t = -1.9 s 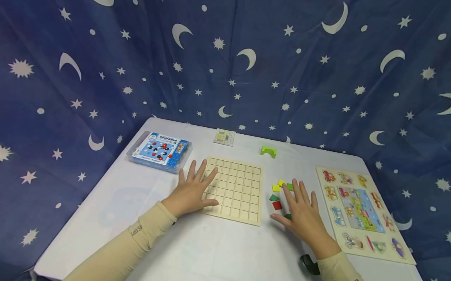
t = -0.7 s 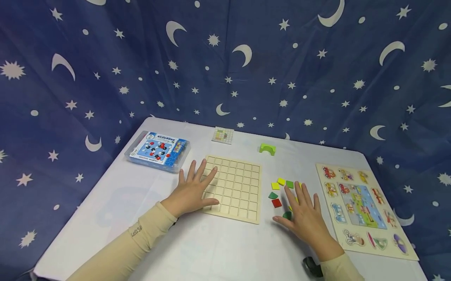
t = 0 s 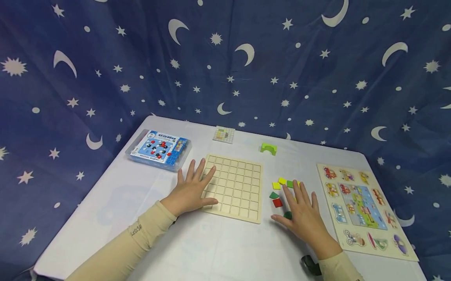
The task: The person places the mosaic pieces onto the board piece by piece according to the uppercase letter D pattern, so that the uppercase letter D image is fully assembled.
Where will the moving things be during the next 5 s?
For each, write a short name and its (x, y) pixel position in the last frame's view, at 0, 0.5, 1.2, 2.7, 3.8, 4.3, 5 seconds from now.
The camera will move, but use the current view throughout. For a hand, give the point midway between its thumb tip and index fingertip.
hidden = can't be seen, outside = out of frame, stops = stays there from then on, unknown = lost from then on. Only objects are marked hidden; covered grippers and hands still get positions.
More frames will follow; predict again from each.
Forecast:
wooden grid board: (233, 187) (233, 187) (233, 187) (233, 187) (233, 187) (235, 184) (242, 189)
right hand: (277, 202) (276, 205) (277, 209) (280, 208) (303, 217) (299, 217) (302, 207)

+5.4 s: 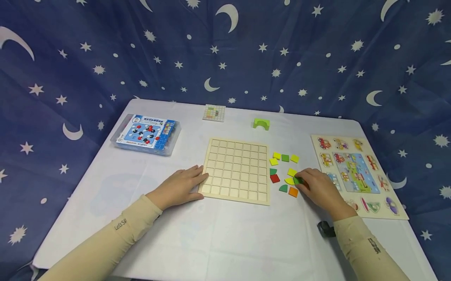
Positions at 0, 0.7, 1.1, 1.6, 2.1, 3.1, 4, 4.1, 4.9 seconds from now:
green square tile: (297, 180) (255, 162) (226, 152) (222, 150) stops
green square tile: (285, 158) (285, 158) (285, 158) (285, 158) (285, 158) (285, 158) (285, 157) (283, 156) (233, 152)
right hand: (294, 182) (255, 163) (224, 152) (221, 151) (222, 150) (285, 160) (286, 159) (284, 158) (234, 153)

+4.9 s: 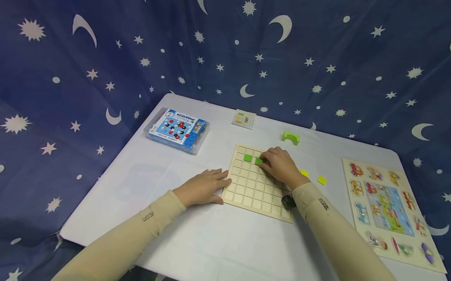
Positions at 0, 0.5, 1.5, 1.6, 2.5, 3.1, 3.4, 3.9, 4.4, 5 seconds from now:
yellow square tile: (322, 180) (322, 180) hidden hidden (322, 179) (302, 169) (277, 165) (263, 163) stops
right hand: (259, 162) (255, 162) (304, 169) (311, 173) (318, 180) (301, 169) (275, 165) (261, 163) (285, 164) (305, 177)

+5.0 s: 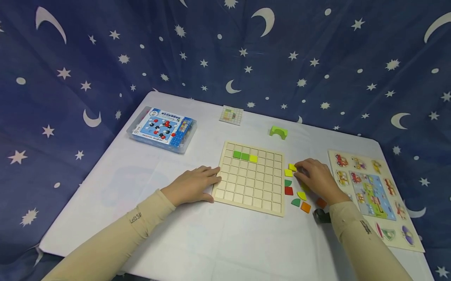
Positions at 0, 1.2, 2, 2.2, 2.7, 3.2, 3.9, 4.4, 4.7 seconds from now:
yellow square tile: (292, 167) (292, 166) (267, 163) (257, 161) (237, 163) stops
right hand: (293, 171) (291, 168) (266, 163) (256, 163) (237, 163) (234, 163) (238, 161) (274, 168) (285, 173)

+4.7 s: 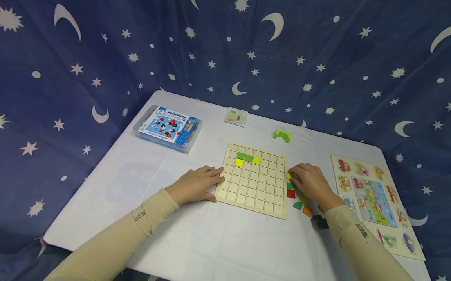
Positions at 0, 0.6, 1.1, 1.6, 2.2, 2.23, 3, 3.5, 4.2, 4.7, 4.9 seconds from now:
yellow square tile: (290, 176) (290, 176) (290, 176) (291, 176) (271, 171) (268, 171) (238, 171) stops
right hand: (288, 176) (289, 177) (289, 178) (290, 177) (269, 172) (267, 172) (238, 171) (236, 171) (240, 170) (271, 175) (285, 178)

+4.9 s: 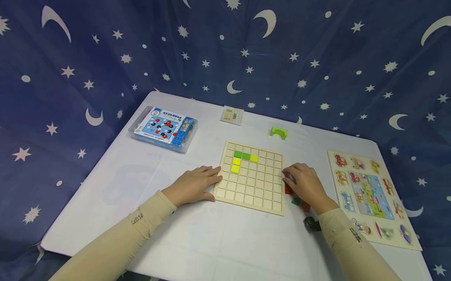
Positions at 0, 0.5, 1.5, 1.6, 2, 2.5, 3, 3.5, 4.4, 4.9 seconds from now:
yellow square tile: (305, 185) (306, 185) (305, 185) (305, 184) (301, 180) (266, 178) (238, 179) (233, 177) stops
right hand: (282, 175) (304, 186) (305, 187) (305, 187) (300, 182) (265, 179) (237, 179) (232, 177) (265, 180) (301, 200)

